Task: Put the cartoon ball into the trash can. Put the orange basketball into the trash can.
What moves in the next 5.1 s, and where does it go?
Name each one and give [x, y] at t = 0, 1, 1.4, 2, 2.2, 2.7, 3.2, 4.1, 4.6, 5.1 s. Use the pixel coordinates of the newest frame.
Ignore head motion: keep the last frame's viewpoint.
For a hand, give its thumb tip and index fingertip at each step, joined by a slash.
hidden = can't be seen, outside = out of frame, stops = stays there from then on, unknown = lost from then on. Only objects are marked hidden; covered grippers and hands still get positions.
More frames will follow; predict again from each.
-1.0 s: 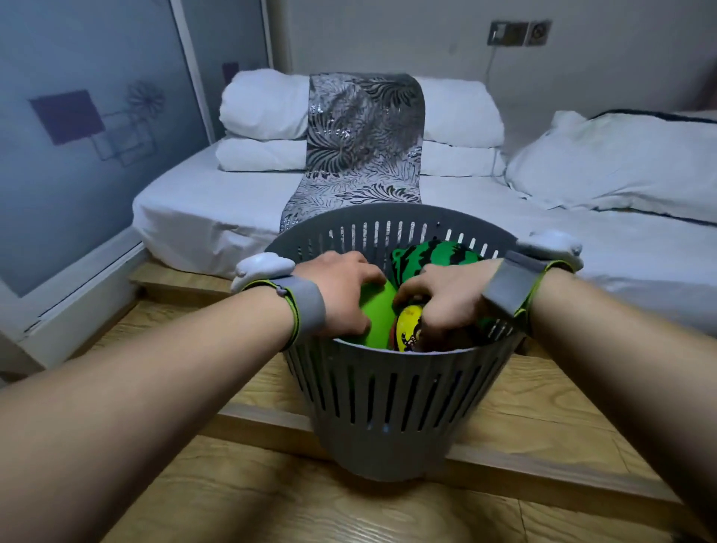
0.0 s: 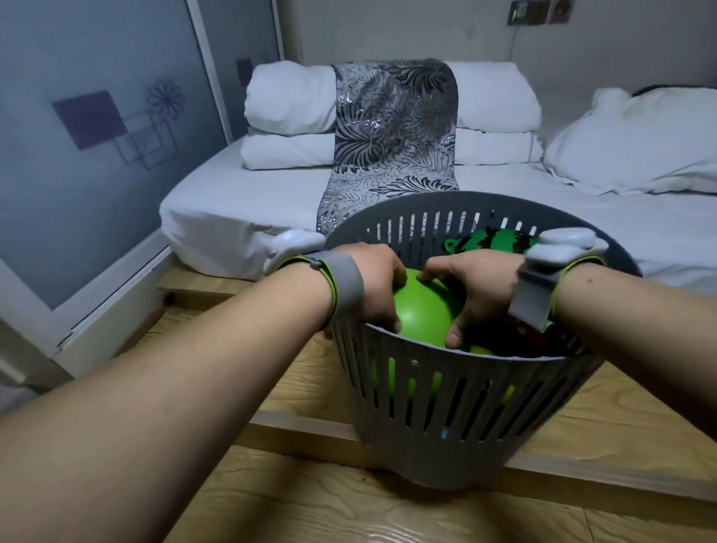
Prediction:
orange and blue basketball: hidden [17, 450] [41, 440] [77, 465] [86, 464] [128, 392] [177, 288] [420, 203] [418, 222] [415, 244]
left hand: [396, 316]/[397, 277] [40, 490]/[44, 459] [43, 476]/[47, 424] [97, 488]/[88, 431] [113, 468]/[104, 417] [138, 381]/[141, 352] [186, 278]/[194, 243] [385, 238]/[389, 232] [389, 258]/[393, 214] [423, 289]/[404, 266]
right hand: [440, 338]/[420, 283] [68, 447]/[87, 446] [56, 451]/[100, 434] [98, 417]/[124, 420] [111, 405]/[131, 415] [146, 356]/[180, 346] [171, 238]/[193, 263] [400, 205]/[437, 153] [416, 197]/[414, 186] [415, 210]/[413, 195]

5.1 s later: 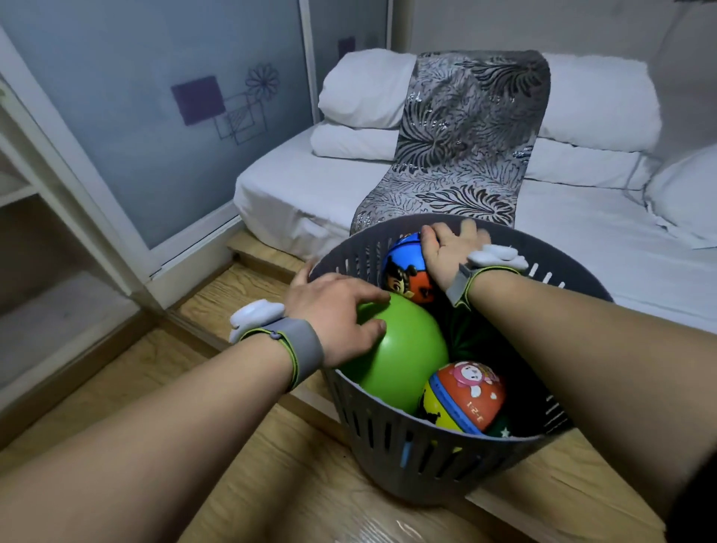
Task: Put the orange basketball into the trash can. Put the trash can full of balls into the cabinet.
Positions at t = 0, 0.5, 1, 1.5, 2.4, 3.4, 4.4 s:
gray slotted trash can: [454, 375] [454, 375] [436, 367] [380, 352] [79, 509] outside outside
orange and blue basketball: [413, 269] [406, 260] [433, 262] [352, 264] outside outside outside
red and yellow cartoon ball: [464, 400] [464, 400] [464, 400] [413, 428] outside outside outside
plain green ball: [392, 349] [392, 349] [392, 349] [325, 373] outside outside outside
left hand: [387, 318]/[388, 290] [383, 306]/[374, 278] [383, 307]/[366, 250] [242, 335]/[234, 337] outside outside outside
right hand: [424, 235]/[433, 217] [397, 261]/[412, 233] [520, 303]/[557, 269] [503, 309]/[520, 266] [129, 470]/[122, 423] outside outside

